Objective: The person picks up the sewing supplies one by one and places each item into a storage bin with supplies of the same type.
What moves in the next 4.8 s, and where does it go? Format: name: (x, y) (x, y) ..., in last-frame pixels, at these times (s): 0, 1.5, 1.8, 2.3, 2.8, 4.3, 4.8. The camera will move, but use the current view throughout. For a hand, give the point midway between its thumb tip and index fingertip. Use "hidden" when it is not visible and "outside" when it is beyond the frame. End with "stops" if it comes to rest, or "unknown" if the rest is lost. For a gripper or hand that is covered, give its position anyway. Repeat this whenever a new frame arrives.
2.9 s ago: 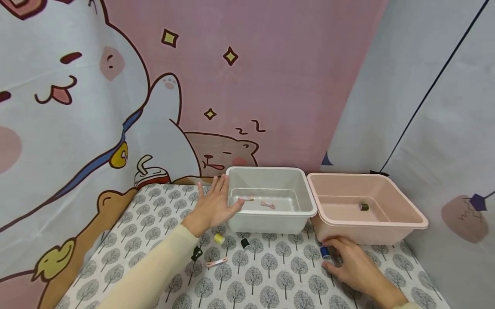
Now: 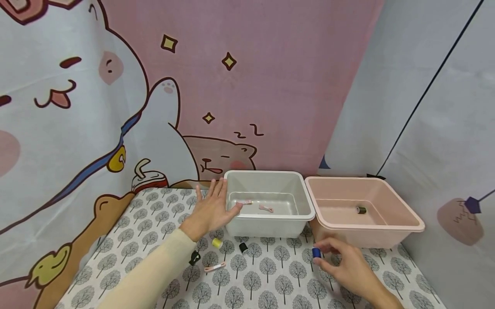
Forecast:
blue thread spool: (316, 252) (317, 235) (319, 225) (325, 208) (327, 193) (330, 176) (326, 177)
right hand: (319, 256) (320, 237) (323, 229) (328, 211) (331, 196) (333, 178) (329, 179)

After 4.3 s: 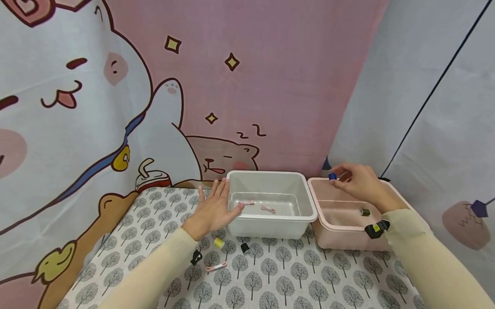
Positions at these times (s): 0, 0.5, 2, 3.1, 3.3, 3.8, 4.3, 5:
right hand: (335, 179) (331, 180) (331, 192) (317, 211) (313, 215) (303, 226) (290, 239) (268, 248)

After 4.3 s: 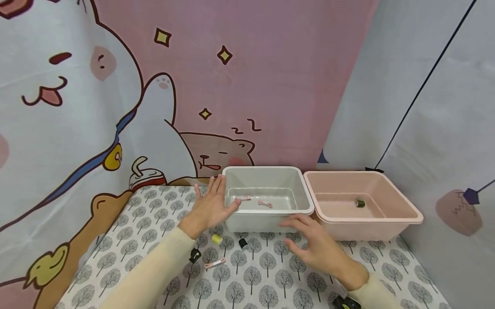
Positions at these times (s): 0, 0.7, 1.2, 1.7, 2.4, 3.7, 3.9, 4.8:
right hand: (287, 234) (266, 243) (258, 246) (250, 246) (247, 246) stops

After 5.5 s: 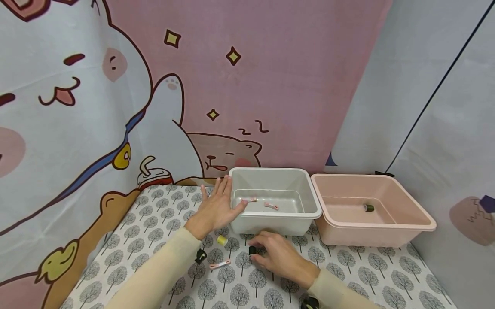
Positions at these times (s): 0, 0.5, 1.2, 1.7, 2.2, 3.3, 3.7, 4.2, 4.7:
black thread spool: (253, 251) (258, 248) (270, 240) (275, 234) (286, 221) (316, 186) (324, 182) (330, 176) (335, 174)
right hand: (255, 252) (262, 250) (274, 242) (278, 236) (290, 222) (321, 187) (328, 185) (333, 178) (337, 175)

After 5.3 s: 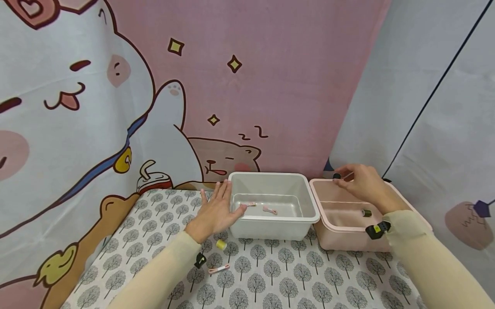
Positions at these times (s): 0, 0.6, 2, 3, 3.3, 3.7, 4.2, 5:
black thread spool: (336, 177) hidden hidden (328, 216) stops
right hand: (340, 177) (337, 178) (314, 202) (280, 238) (268, 249) (256, 263) (241, 269) (231, 270)

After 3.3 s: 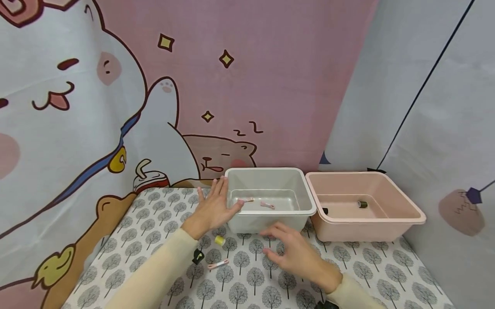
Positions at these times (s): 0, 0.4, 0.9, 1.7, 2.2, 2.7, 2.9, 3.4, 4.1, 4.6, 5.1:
pink and white thread bundle: (218, 264) (218, 264) (218, 264) (218, 263) (219, 264) (220, 264) (221, 264) (224, 267) (229, 268) (234, 264) (242, 255)
right hand: (265, 244) (253, 259) (239, 265) (229, 266) (230, 265) (232, 265) (233, 266) (235, 267) (241, 269) (246, 265) (255, 256)

